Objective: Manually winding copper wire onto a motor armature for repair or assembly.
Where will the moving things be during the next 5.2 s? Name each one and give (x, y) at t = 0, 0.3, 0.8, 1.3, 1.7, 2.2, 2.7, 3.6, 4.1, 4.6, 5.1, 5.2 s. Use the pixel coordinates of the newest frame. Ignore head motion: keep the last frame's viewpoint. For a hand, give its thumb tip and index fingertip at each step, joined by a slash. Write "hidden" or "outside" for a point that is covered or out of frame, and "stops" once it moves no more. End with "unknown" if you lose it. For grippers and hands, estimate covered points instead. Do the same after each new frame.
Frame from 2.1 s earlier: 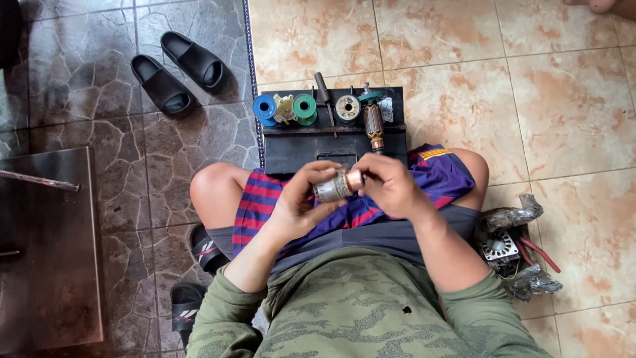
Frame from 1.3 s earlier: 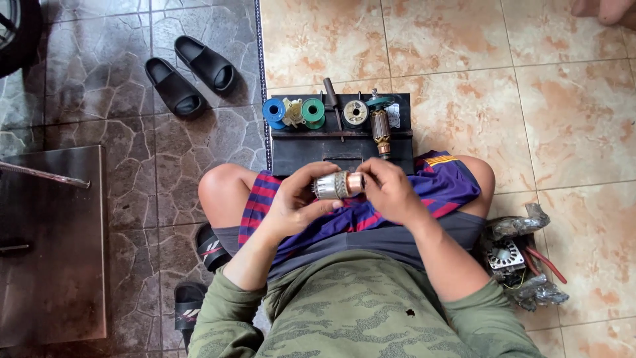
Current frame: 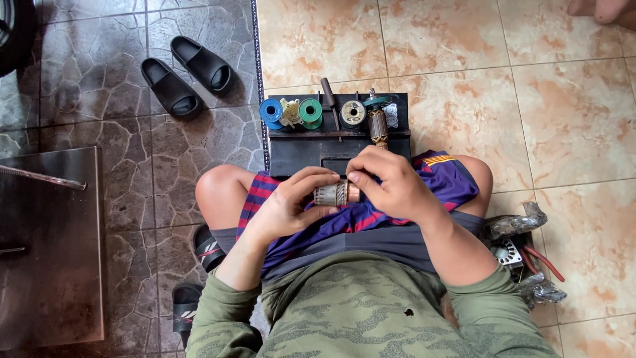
silver motor armature with copper commutator: (334, 194) (323, 175) (334, 192) (334, 188) (322, 176) (333, 192) (325, 176) (330, 193) (323, 183) (321, 185) (330, 199) (331, 198)
thin copper wire: (348, 182) (340, 190) (349, 177) (342, 184) (337, 189) (347, 181) (345, 194) (346, 198) (346, 200) (341, 196) (348, 189) (349, 188)
left hand: (337, 209)/(336, 181) (330, 191)/(319, 159) (340, 210)/(336, 176) (337, 205)/(336, 174) (332, 198)/(323, 165) (336, 210)/(334, 179) (330, 191)/(326, 162) (334, 209)/(331, 181) (332, 199)/(323, 170) (330, 200)/(319, 172) (331, 219)/(329, 188) (331, 217)/(330, 186)
right hand: (353, 171)/(346, 173) (347, 197)/(345, 199) (354, 166)/(348, 172) (356, 177)/(352, 181) (344, 198)/(342, 204) (352, 167)/(348, 172) (353, 201)/(353, 207) (347, 178)/(343, 180) (355, 213)/(353, 217) (347, 202)/(347, 204) (351, 180)/(351, 187) (350, 186)/(347, 193)

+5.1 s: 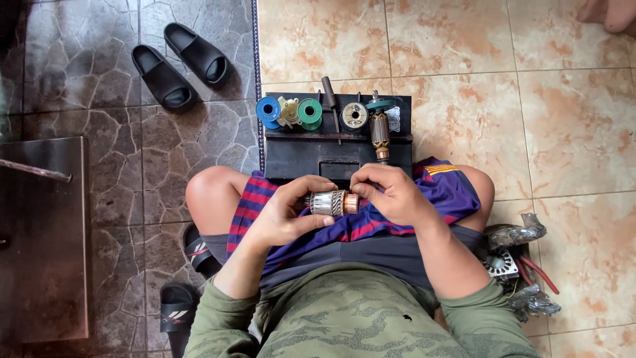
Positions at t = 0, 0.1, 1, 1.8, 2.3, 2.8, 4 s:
silver motor armature with copper commutator: (332, 203) (333, 201) (342, 210) (331, 180) (340, 204) (334, 187) (335, 194)
left hand: (333, 223)/(332, 191) (333, 221)/(333, 189) (351, 224)/(343, 199) (343, 200)/(330, 168) (341, 223)/(341, 188) (336, 205)/(334, 173) (337, 215)/(334, 180)
right hand: (354, 183)/(353, 191) (353, 189)/(349, 195) (367, 157)/(363, 162) (361, 204)/(357, 206) (359, 178)/(357, 182) (358, 201)/(358, 206) (353, 181)/(347, 186)

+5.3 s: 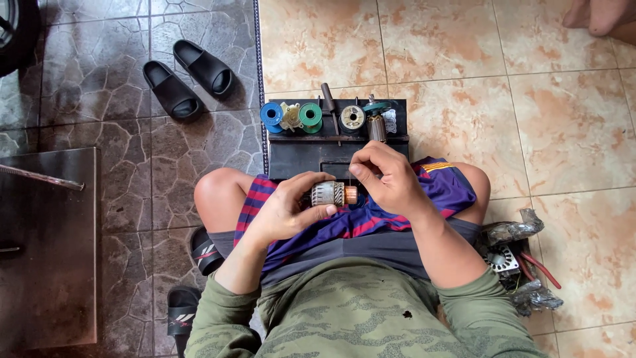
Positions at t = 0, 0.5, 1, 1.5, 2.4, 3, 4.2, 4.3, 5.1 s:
silver motor armature with copper commutator: (332, 194) (323, 175) (324, 187) (324, 174) (325, 194) (325, 184) (329, 170) (324, 166) (327, 185)
thin copper wire: (351, 180) (344, 194) (340, 177) (340, 172) (341, 180) (342, 186) (349, 187) (346, 187) (341, 194)
left hand: (335, 212)/(333, 181) (330, 191)/(320, 161) (331, 210)/(327, 176) (334, 190)/(319, 162) (344, 207)/(330, 182) (340, 194)/(326, 174) (345, 190)/(328, 158) (339, 184)/(322, 155) (335, 208)/(329, 171)
right hand: (353, 163)/(349, 168) (350, 199)/(346, 204) (345, 177)/(340, 181) (344, 171)/(343, 185) (334, 193)/(343, 197) (340, 187)/(343, 178) (350, 197)/(355, 175) (353, 201)/(346, 200) (344, 198)/(341, 209)

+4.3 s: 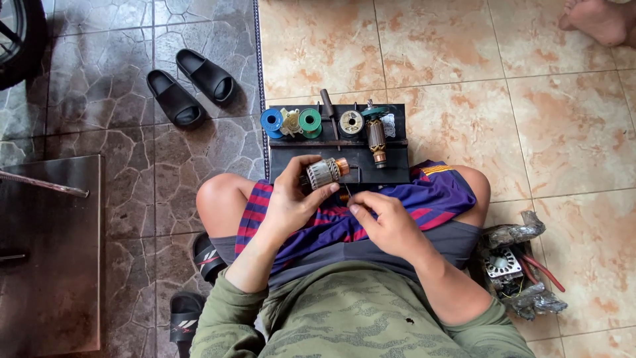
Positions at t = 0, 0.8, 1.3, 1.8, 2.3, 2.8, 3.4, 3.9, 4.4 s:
silver motor armature with copper commutator: (326, 172) (328, 190) (335, 199) (330, 196) (336, 198) (335, 202) (336, 207) (332, 187) (334, 206)
thin copper wire: (348, 192) (343, 199) (357, 194) (354, 206) (354, 195) (354, 186) (350, 193) (345, 202) (348, 201)
left hand: (341, 190)/(323, 161) (337, 213)/(330, 177) (337, 216)/(335, 186) (340, 208)/(340, 188) (343, 217)/(341, 182) (342, 225)/(338, 193) (338, 225)/(339, 195) (333, 203)/(331, 186) (333, 225)/(334, 194)
right hand: (355, 206)/(348, 205) (346, 204)/(343, 214) (362, 193)/(358, 197) (361, 209)/(361, 215) (357, 210)/(357, 216) (357, 178)/(353, 184) (352, 186)/(353, 193) (346, 209)/(345, 210) (353, 191)/(350, 198)

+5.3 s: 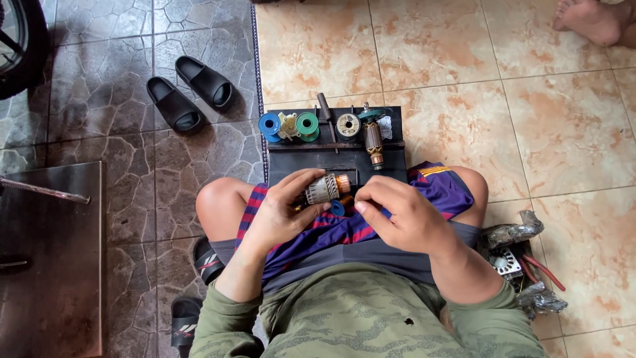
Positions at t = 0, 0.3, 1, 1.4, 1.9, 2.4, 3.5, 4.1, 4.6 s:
silver motor armature with copper commutator: (325, 188) (333, 202) (332, 199) (327, 199) (327, 200) (328, 208) (325, 189) (328, 188) (336, 207)
thin copper wire: (351, 199) (349, 186) (344, 186) (342, 186) (344, 188) (348, 192) (347, 204) (346, 202) (352, 194)
left hand: (329, 207)/(323, 176) (335, 223)/(333, 190) (331, 214)/(332, 188) (334, 218)/(326, 184) (327, 213)/(327, 188) (332, 229)/(328, 193) (328, 204)/(323, 174) (332, 206)/(324, 173) (338, 225)/(334, 191)
right hand: (358, 203)/(352, 209) (352, 172)/(348, 179) (357, 194)/(351, 197) (348, 186)/(342, 189) (354, 179)/(346, 184) (355, 184)/(349, 186) (352, 213)/(353, 218) (356, 205)/(351, 215) (352, 187)/(351, 190)

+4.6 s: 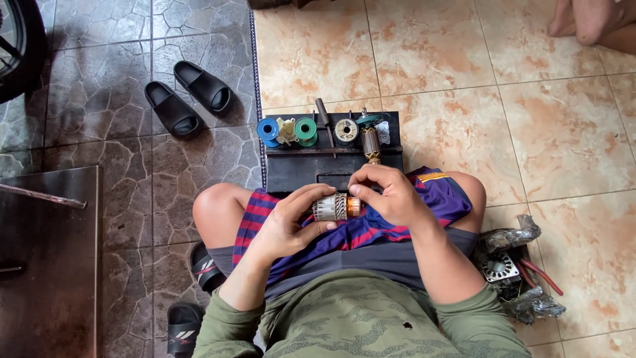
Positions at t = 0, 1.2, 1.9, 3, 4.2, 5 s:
silver motor armature with copper commutator: (334, 207) (335, 214) (319, 193) (335, 200) (332, 205) (316, 186)
thin copper wire: (350, 194) (348, 196) (336, 209) (351, 207) hidden (338, 204)
left hand: (336, 225)/(333, 191) (344, 234)/(338, 204) (338, 201)/(316, 179) (348, 218)/(339, 180) (334, 220)/(332, 191) (324, 198)/(317, 171)
right hand: (351, 188)/(349, 191) (349, 178)/(348, 183) (341, 219)/(344, 222) (354, 207)/(350, 206) (352, 192)/(348, 196) (347, 208)/(343, 212)

